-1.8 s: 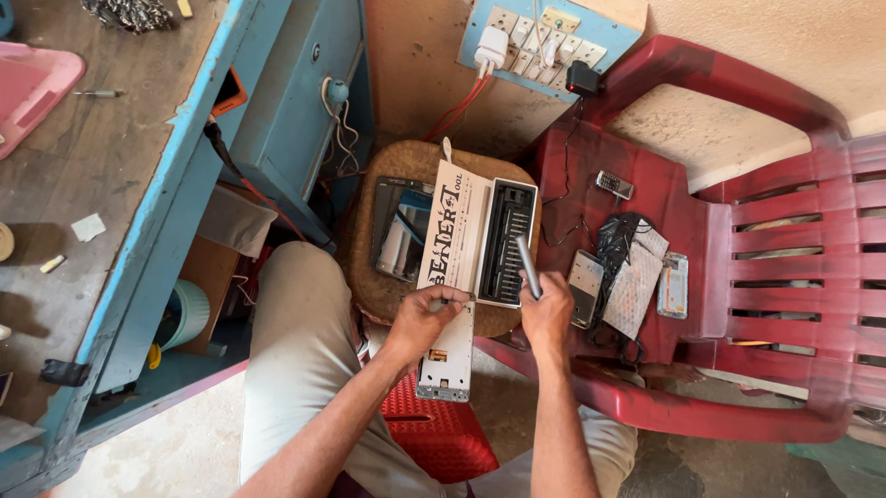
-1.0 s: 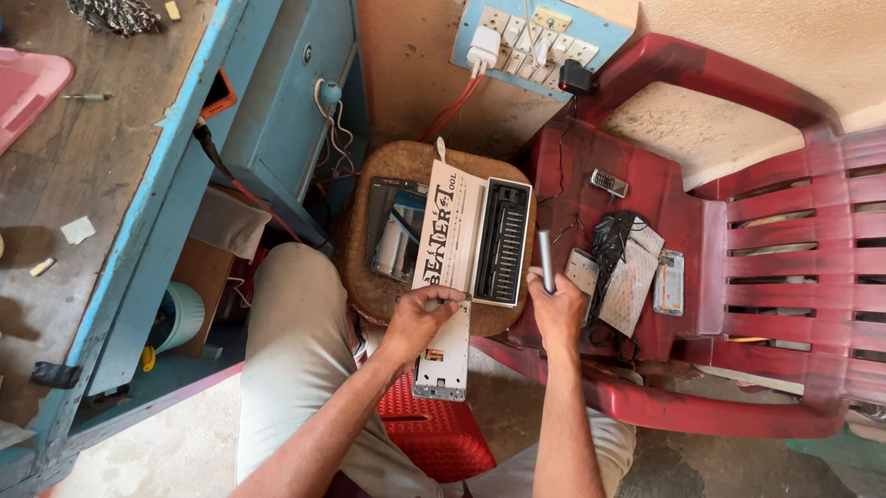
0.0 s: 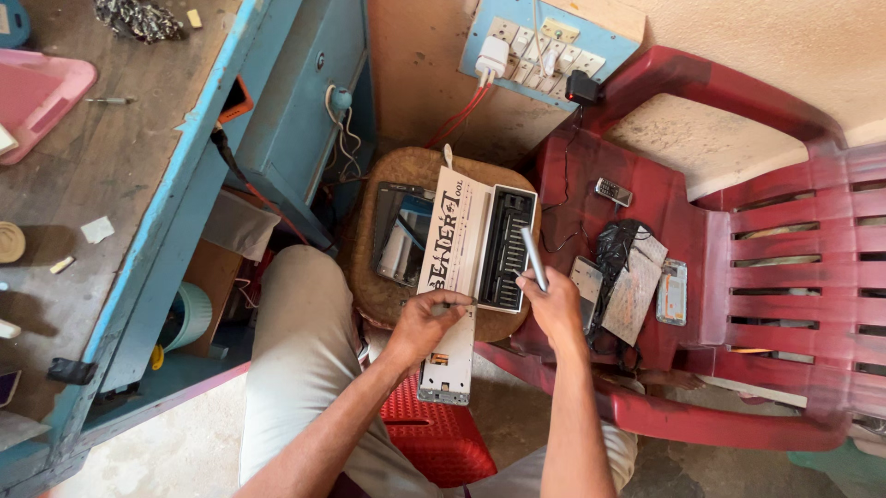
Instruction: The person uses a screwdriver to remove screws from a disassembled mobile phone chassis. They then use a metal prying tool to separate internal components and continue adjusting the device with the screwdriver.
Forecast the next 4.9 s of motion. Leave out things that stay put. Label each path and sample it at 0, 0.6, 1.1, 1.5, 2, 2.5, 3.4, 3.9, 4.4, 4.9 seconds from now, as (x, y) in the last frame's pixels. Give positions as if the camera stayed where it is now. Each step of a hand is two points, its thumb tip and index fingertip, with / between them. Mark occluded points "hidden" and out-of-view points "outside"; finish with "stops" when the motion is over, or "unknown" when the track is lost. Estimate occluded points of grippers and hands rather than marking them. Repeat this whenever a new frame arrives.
silver electric screwdriver: (534, 261) (519, 320) (567, 329) (571, 327) (552, 325) (572, 335) (571, 344) (576, 347) (557, 358) (550, 355)
silver phone chassis: (448, 351) (454, 357) (453, 367) (454, 376) (445, 373) (456, 368) (457, 357) (457, 351) stops
left hand: (464, 309)/(472, 304) (468, 306)/(478, 309) (472, 310)/(484, 319) (478, 326)/(483, 336) (482, 344)/(478, 343) (482, 331)/(487, 327) (477, 320)/(482, 321) (472, 310)/(478, 314) (471, 316)/(476, 287) (471, 317)/(476, 288)
right hand: (517, 277)/(523, 277) (496, 316)/(485, 320) (568, 318)/(539, 317) (565, 314)/(540, 317) (527, 317)/(519, 327) (568, 327)/(556, 325) (535, 335)/(541, 326) (538, 334)/(548, 320) (519, 342)/(530, 326) (514, 340)/(525, 324)

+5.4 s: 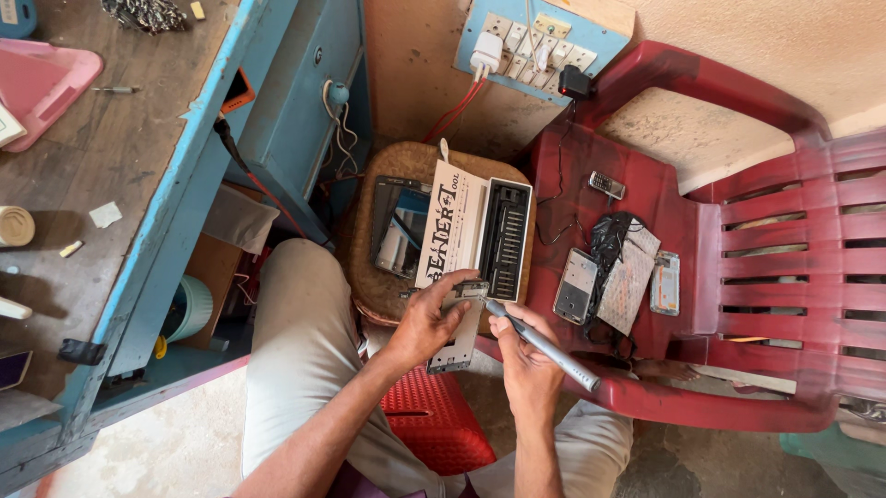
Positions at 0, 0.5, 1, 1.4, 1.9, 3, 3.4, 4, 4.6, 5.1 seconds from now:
silver electric screwdriver: (540, 343) (540, 347) (537, 346) (528, 347) (524, 346) (523, 347) (520, 348) stops
left hand: (470, 305)/(474, 271) (469, 303)/(474, 269) (467, 303)/(472, 270) (463, 303)/(465, 264) (463, 303)/(464, 262) (459, 301)/(454, 255) stops
right hand: (502, 323)/(508, 307) (515, 319)/(508, 303) (511, 321)/(507, 304) (504, 321)/(495, 305) stops

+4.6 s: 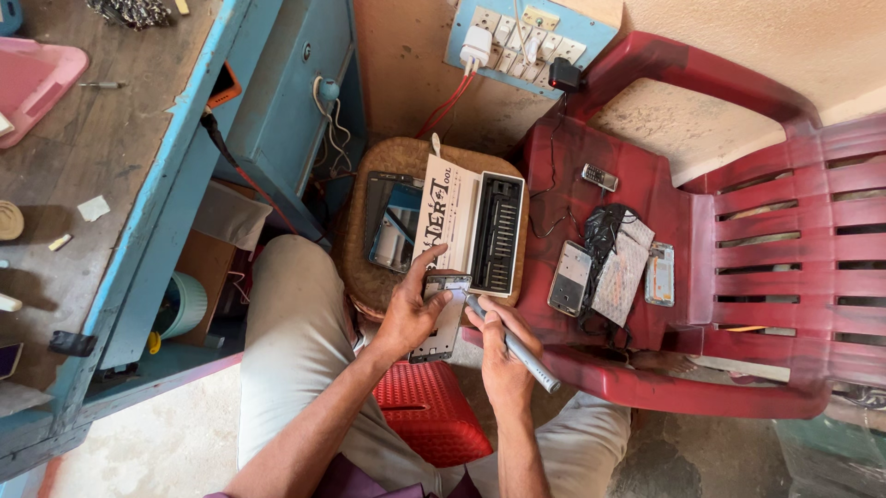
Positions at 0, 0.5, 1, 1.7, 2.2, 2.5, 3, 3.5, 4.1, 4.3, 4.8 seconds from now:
silver electric screwdriver: (511, 342) (509, 345) (514, 343) (536, 360) (528, 371) (521, 370) (519, 368) (519, 366) (519, 362) stops
left hand: (449, 295)/(443, 245) (449, 296)/(442, 247) (450, 293)/(440, 257) (452, 295)/(464, 267) (459, 304)/(475, 282) stops
right hand: (494, 316)/(483, 298) (492, 317)/(481, 299) (492, 318)/(485, 297) (520, 343)/(518, 322) (509, 347)/(512, 324) (499, 347)/(506, 324) (498, 344)/(503, 321) (498, 342)/(503, 321) (500, 338)/(499, 320) stops

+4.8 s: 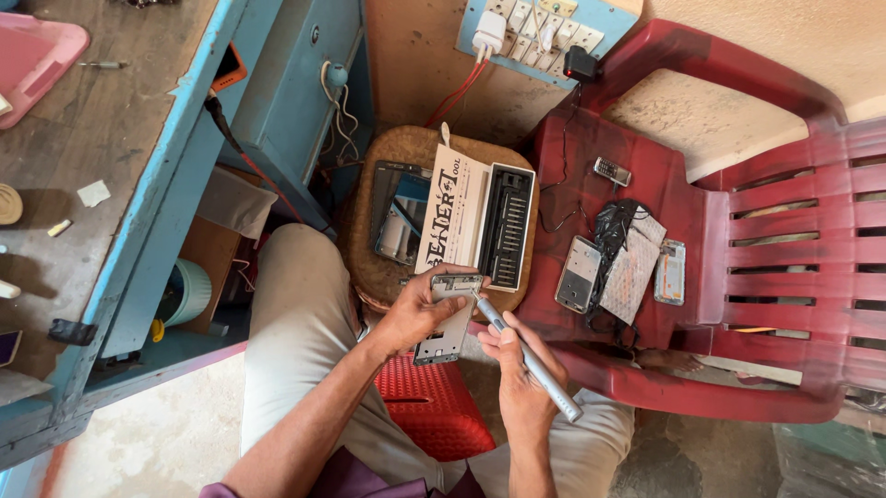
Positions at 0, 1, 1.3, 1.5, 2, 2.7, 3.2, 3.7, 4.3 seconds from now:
silver electric screwdriver: (526, 356) (526, 355) (523, 355) (523, 354) (521, 352) (520, 353) (521, 354) (558, 358) (580, 352)
left hand: (465, 303)/(478, 277) (461, 303)/(474, 278) (462, 303)/(474, 277) (462, 301)/(474, 277) (461, 300)/(474, 275) (461, 301)/(472, 277) (462, 301)/(475, 276) (461, 297)/(469, 265) (461, 295)/(459, 259)
right hand: (507, 332)/(507, 314) (504, 332)/(503, 313) (504, 330)/(502, 313) (503, 330)/(500, 312) (503, 330)/(501, 311) (502, 330)/(499, 312) (501, 331)/(500, 312) (545, 333)/(536, 312) (583, 337)/(557, 320)

